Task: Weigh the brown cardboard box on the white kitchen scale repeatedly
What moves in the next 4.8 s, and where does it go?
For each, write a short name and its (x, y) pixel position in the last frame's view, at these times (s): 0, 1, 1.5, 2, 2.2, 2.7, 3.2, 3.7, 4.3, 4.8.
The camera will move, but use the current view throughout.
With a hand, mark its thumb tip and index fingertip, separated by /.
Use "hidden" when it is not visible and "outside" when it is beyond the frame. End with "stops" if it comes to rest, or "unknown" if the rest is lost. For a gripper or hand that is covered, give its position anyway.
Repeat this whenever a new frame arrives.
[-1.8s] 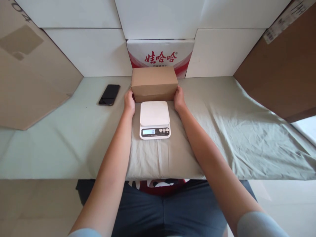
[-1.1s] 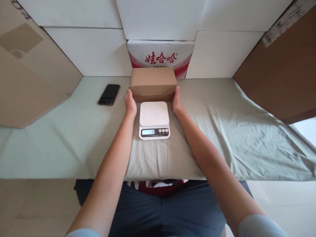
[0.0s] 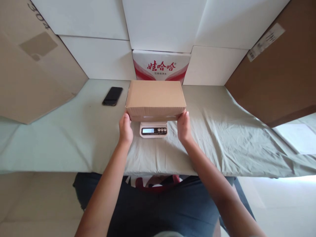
left hand: (125, 113)/(134, 109) (126, 114)/(134, 110) (126, 113)/(134, 109) (126, 114)/(134, 108) (126, 114)/(134, 108) (121, 114)/(128, 104) (119, 113)/(127, 103) stops
right hand: (188, 110)/(177, 99) (186, 111)/(178, 100) (185, 111)/(177, 100) (186, 110)/(178, 99) (186, 111)/(178, 99) (189, 111)/(182, 100) (191, 111)/(185, 101) (191, 111)/(184, 100) (191, 110)/(181, 100) (189, 110)/(177, 101)

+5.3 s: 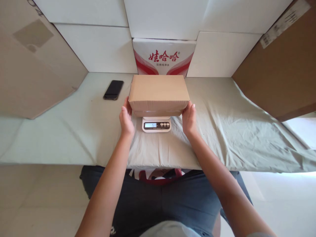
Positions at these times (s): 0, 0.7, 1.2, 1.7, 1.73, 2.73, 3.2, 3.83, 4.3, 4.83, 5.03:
brown cardboard box: (159, 95) (159, 95) (159, 95) (159, 95) (159, 95) (160, 95) (161, 67) (158, 79) (158, 81) (158, 81) (159, 78)
left hand: (121, 106)/(132, 97) (122, 106)/(133, 97) (123, 106)/(134, 98) (123, 106)/(134, 98) (123, 106)/(134, 98) (125, 105)/(137, 99) (125, 77)/(138, 77) (133, 81)/(141, 83) (132, 84)/(141, 82) (134, 85)/(143, 87) (134, 83)/(142, 82)
right hand: (194, 103)/(182, 92) (194, 103)/(182, 93) (194, 103)/(182, 92) (193, 103)/(182, 92) (193, 103)/(182, 92) (192, 103)/(178, 96) (195, 77)/(183, 65) (182, 82)/(174, 78) (178, 85)/(175, 80) (178, 87)/(172, 82) (180, 83)/(174, 80)

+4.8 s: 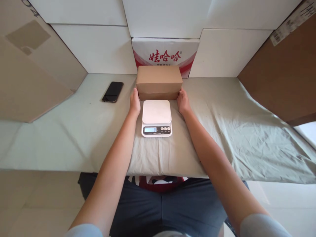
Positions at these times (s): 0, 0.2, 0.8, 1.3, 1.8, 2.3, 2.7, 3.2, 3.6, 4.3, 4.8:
brown cardboard box: (159, 82) (160, 79) (160, 95) (160, 99) stops
left hand: (134, 87)/(143, 89) (133, 85)/(141, 84) (122, 120)/(131, 105) (124, 118)/(133, 106) (124, 116)/(134, 106) (125, 116)/(134, 106) (126, 117)/(133, 104) (120, 115)/(128, 101) stops
right hand: (179, 89)/(173, 84) (182, 84)/(176, 81) (189, 115)/(187, 98) (189, 113)/(185, 97) (188, 114)/(184, 98) (187, 113)/(184, 98) (189, 113)/(186, 98) (199, 110)/(193, 99) stops

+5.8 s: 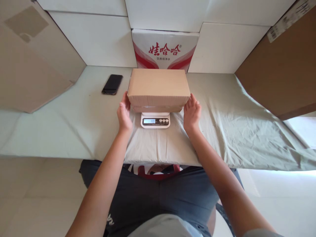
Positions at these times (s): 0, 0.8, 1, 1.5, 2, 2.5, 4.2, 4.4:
brown cardboard box: (159, 90) (159, 90) (158, 90) (158, 91) (162, 81) (161, 66) (157, 75) (156, 65)
left hand: (120, 102)/(129, 91) (121, 103)/(132, 93) (121, 103)/(132, 93) (123, 103)/(135, 95) (121, 97)/(138, 87) (126, 70)/(142, 69) (125, 75)/(139, 76) (122, 70)/(136, 71)
right hand: (197, 101)/(190, 92) (194, 100)/(185, 91) (192, 101)/(183, 90) (191, 103)/(182, 88) (203, 94)/(187, 79) (191, 73)/(178, 67) (181, 78)/(172, 75) (183, 72)/(175, 66)

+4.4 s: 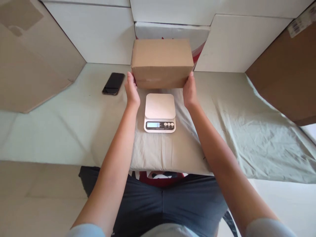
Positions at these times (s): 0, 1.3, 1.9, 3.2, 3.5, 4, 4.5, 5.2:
brown cardboard box: (162, 64) (164, 92) stops
left hand: (124, 69)/(140, 70) (128, 107)/(136, 99) (128, 106)/(137, 99) (115, 107)/(129, 93) (112, 108)/(130, 93) (119, 104)/(134, 95) stops
right hand: (192, 72)/(182, 64) (194, 111)/(191, 93) (194, 110)/(189, 94) (203, 106)/(199, 93) (201, 106)/(196, 94) stops

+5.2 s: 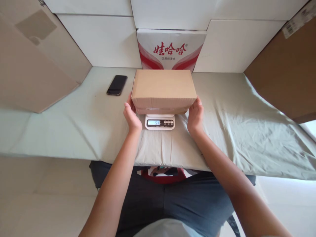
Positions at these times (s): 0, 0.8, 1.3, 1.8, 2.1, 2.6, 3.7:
brown cardboard box: (163, 92) (163, 92) (163, 92) (164, 92) (163, 92) (167, 71) (163, 77)
left hand: (124, 102)/(134, 94) (126, 103)/(138, 93) (127, 102)/(139, 96) (127, 102)/(139, 95) (127, 102)/(139, 96) (121, 77)/(141, 77) unknown
right hand: (198, 102)/(192, 94) (197, 102)/(189, 92) (197, 104)/(189, 91) (195, 104)/(187, 91) (194, 105)/(185, 92) (208, 86)/(195, 71) (187, 80)/(182, 77)

